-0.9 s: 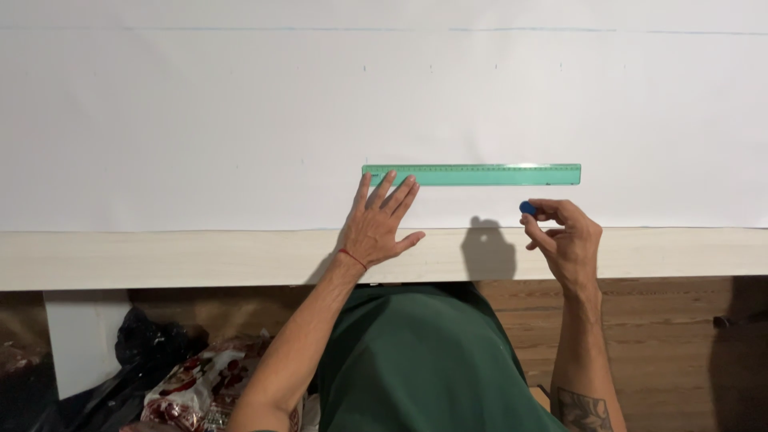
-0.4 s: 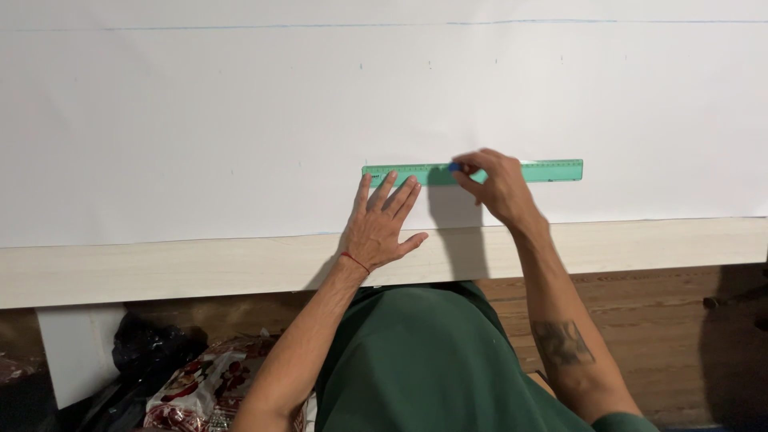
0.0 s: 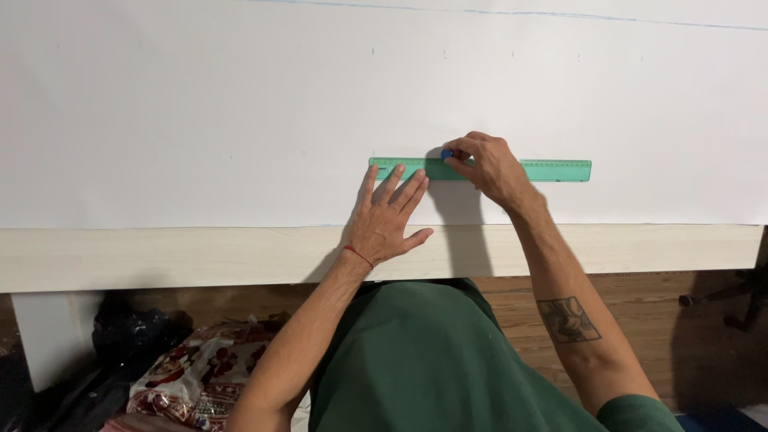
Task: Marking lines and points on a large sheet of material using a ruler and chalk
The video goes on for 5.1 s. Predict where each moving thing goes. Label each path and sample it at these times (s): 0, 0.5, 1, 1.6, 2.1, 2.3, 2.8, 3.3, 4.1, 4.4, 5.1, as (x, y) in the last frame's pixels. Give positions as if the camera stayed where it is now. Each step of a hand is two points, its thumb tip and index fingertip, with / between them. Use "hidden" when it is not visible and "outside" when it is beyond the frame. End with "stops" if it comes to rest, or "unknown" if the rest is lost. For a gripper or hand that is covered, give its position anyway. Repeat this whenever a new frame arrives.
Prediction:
blue chalk piece: (448, 154) (446, 153) (447, 149) (462, 141) (509, 149) (511, 151) (508, 153) (511, 154) (511, 153) (510, 148) (549, 154)
right hand: (450, 160)/(450, 148) (446, 160)/(447, 151) (444, 162)/(451, 155) (463, 153)/(466, 138) (509, 158)/(509, 146) (514, 158)/(514, 151) (512, 159)/(513, 151) (511, 164)/(514, 154) (511, 160)/(519, 155) (512, 157)/(519, 154) (550, 155)/(557, 146)

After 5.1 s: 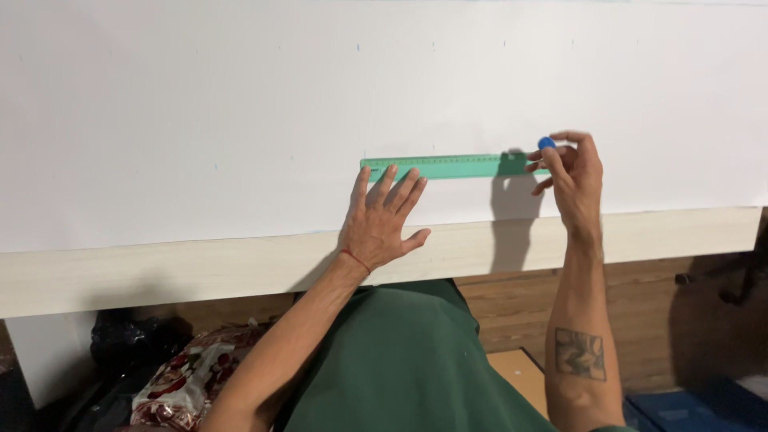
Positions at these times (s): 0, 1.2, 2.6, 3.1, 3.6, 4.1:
green plastic ruler: (473, 166) (475, 162) (464, 163) (473, 165) (581, 168) (614, 156)
blue chalk piece: (546, 144) (502, 144) (502, 149) (621, 125) (728, 153) (732, 133)
left hand: (428, 227)/(425, 176) (449, 217)/(438, 174) (443, 215)/(433, 172) (448, 222)/(435, 175) (534, 222)/(532, 178) (555, 213)/(557, 167)
right hand: (547, 145)/(554, 135) (505, 150)/(507, 142) (507, 149)/(511, 144) (622, 119)/(630, 120) (731, 149)/(737, 144) (734, 130)/(731, 129)

